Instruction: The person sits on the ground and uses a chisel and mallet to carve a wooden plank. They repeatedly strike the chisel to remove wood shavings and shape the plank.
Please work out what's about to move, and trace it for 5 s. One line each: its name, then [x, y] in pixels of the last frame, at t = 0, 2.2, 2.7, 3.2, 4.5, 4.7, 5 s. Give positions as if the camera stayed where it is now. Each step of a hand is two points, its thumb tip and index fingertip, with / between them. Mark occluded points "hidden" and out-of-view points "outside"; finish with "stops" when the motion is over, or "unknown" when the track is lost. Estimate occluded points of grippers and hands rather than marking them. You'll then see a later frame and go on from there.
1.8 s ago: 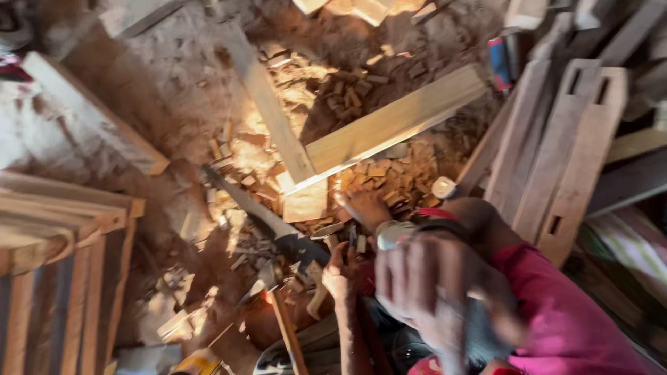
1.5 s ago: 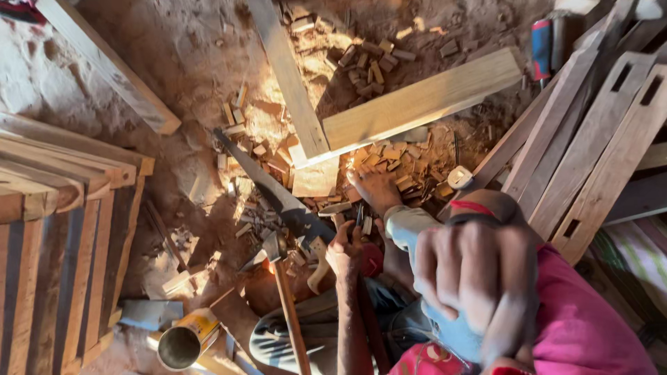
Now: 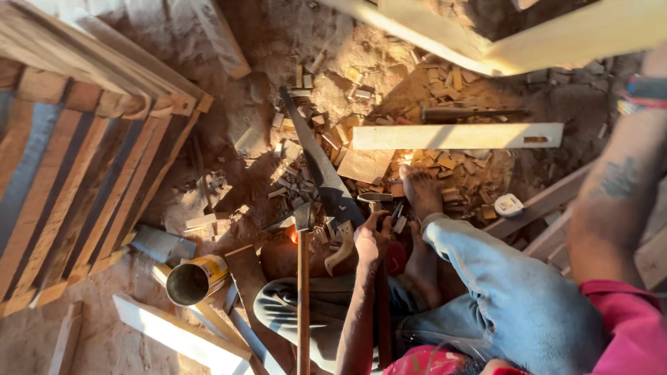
L-shaped joined wooden frame: [511, 52] hidden [477, 170] [483, 187] [486, 179] stops
loose pale wooden plank: [456, 136] [293, 146] [285, 133] [308, 97] [301, 104] stops
chisel with round metal-capped handle: [474, 114] [474, 114] [474, 114] [474, 114] [418, 127] [404, 137] [396, 146]
adze with wooden handle, used as mallet: [303, 255] [303, 255] hidden hidden [287, 248] stops
left hand: [392, 210]/[388, 205] [285, 214]/[249, 207] [268, 178]/[239, 173] [328, 82]/[287, 67] [304, 242]/[298, 240] [306, 241]/[300, 241] [307, 239]/[299, 235]

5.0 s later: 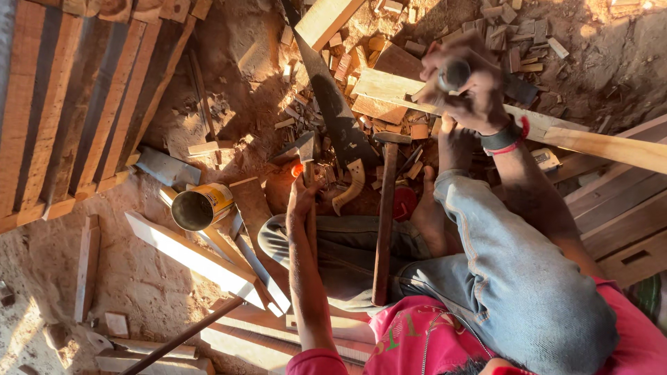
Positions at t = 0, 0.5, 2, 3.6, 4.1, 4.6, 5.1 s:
chisel with round metal-capped handle: [444, 81] [471, 83] [457, 101] hidden hidden [437, 83] [440, 76]
adze with wooden handle, used as mallet: [307, 177] [309, 176] [327, 145] [411, 126] [376, 103] [156, 251] hidden
left hand: [327, 173]/[319, 168] [328, 174]/[319, 168] [352, 165]/[335, 143] [399, 128]/[392, 129] [363, 116]/[363, 113] outside [396, 226]/[318, 256]
right hand: [427, 84]/[438, 61] [465, 82]/[468, 82] [432, 106]/[432, 96] [445, 49]/[406, 64] [392, 86]/[385, 66] [408, 76]/[417, 76] [405, 77]/[414, 80]

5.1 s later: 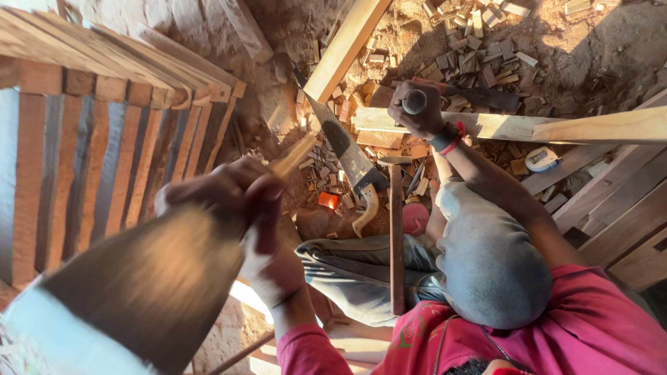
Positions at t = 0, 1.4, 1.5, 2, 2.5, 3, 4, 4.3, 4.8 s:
chisel with round metal-capped handle: [414, 103] [394, 124] [392, 125] [438, 129] [432, 94] [439, 92] [420, 99] [415, 102] [408, 107]
adze with wooden handle, used as mallet: [182, 245] [216, 118] [250, 223] [278, 190] [263, 196] [259, 209] [378, 105] [259, 90] [165, 123]
left hand: [269, 164]/[223, 178] [268, 180]/[274, 166] [323, 157]/[324, 148] [315, 175]/[310, 166] [287, 169]/[281, 178] [285, 180]/[279, 188] [369, 114]/[370, 107] [349, 107]/[350, 103] [313, 112]/[303, 95]
right hand: [388, 110]/[396, 110] [371, 137]/[380, 124] [373, 139]/[380, 128] [395, 137]/[415, 134] [435, 77]/[426, 79] [436, 76]/[439, 82] [399, 112]/[400, 109] [392, 113]/[398, 110] [383, 117]/[391, 114]

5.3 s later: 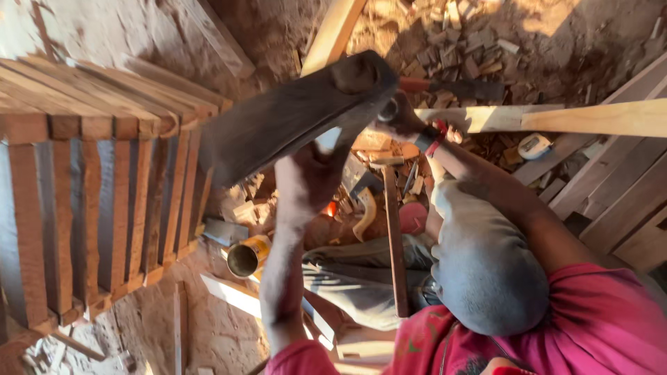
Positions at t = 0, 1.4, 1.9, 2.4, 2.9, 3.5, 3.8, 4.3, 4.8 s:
chisel with round metal-capped handle: [388, 109] [379, 79] [380, 94] [391, 89] [378, 102] [383, 96] [372, 120] [383, 103] [381, 112]
adze with wooden handle, used as mallet: [318, 125] [265, 221] [253, 236] [247, 241] [244, 245] [250, 240] [257, 232] [263, 220] [249, 215]
left hand: [340, 149]/[328, 135] [286, 191]/[280, 199] [271, 205]/[265, 214] [261, 210]/[255, 218] [256, 213]/[250, 222] [263, 206]/[260, 215] [271, 201]/[268, 210] [278, 190]/[276, 196] [281, 184]/[276, 184]
right hand: [360, 122]/[360, 100] [376, 92]/[367, 74] [364, 117]/[372, 105] [369, 109]/[381, 101] [360, 121]/[373, 115] [365, 119]/[378, 114] [364, 143]/[369, 131] [368, 135]/[379, 127] [371, 131]/[373, 115]

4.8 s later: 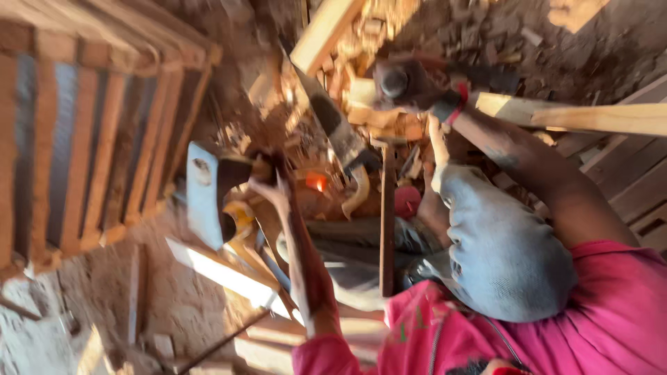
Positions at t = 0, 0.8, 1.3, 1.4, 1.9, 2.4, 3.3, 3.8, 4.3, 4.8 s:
chisel with round metal-capped handle: [394, 83] [392, 78] [395, 79] [396, 80] [398, 80] [406, 79] [482, 100] [468, 54] [421, 44] [415, 49]
adze with wooden handle, used as mallet: [235, 177] [328, 101] [342, 113] [350, 103] [75, 232] [300, 117] [258, 177] [234, 189] [228, 200] [241, 197]
left hand: [274, 147]/[268, 147] [350, 163]/[335, 145] [342, 144]/[332, 119] [359, 159]/[350, 136] [282, 161]/[277, 150] [351, 158]/[340, 133] [296, 144]/[290, 137] [258, 161]/[248, 163] [244, 169]/[242, 179] [267, 164]/[262, 167]
right hand: [381, 102]/[384, 86] [378, 97]/[385, 90] [377, 96]/[386, 94] [377, 92]/[385, 90] [380, 101]/[388, 95] [382, 98]/[386, 88] [482, 103]/[484, 94] [462, 59]/[466, 42] [396, 34]/[405, 36] [388, 47]/[400, 50]

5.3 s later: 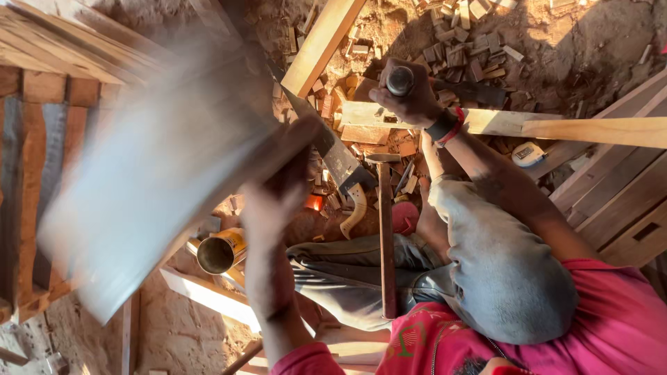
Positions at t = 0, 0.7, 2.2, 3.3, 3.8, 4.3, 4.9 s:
chisel with round metal-capped handle: [399, 82] [393, 87] [358, 99] [478, 111] [391, 113] [396, 83] [413, 82]
adze with wooden handle, used as mallet: [198, 167] [333, 108] [251, 183] [222, 220] [227, 231] [232, 222] [232, 218]
left hand: [307, 153]/[300, 127] [337, 124]/[333, 121] [283, 153]/[270, 155] [246, 187]/[247, 198] [246, 196]/[247, 206] [256, 188]/[256, 198] [261, 183]/[256, 192]
right hand: [375, 95]/[387, 91] [371, 98]/[380, 92] [344, 115]/[357, 110] [528, 101]/[518, 98] [394, 118]/[391, 109] [392, 93]/[387, 81] [392, 83]/[397, 77]

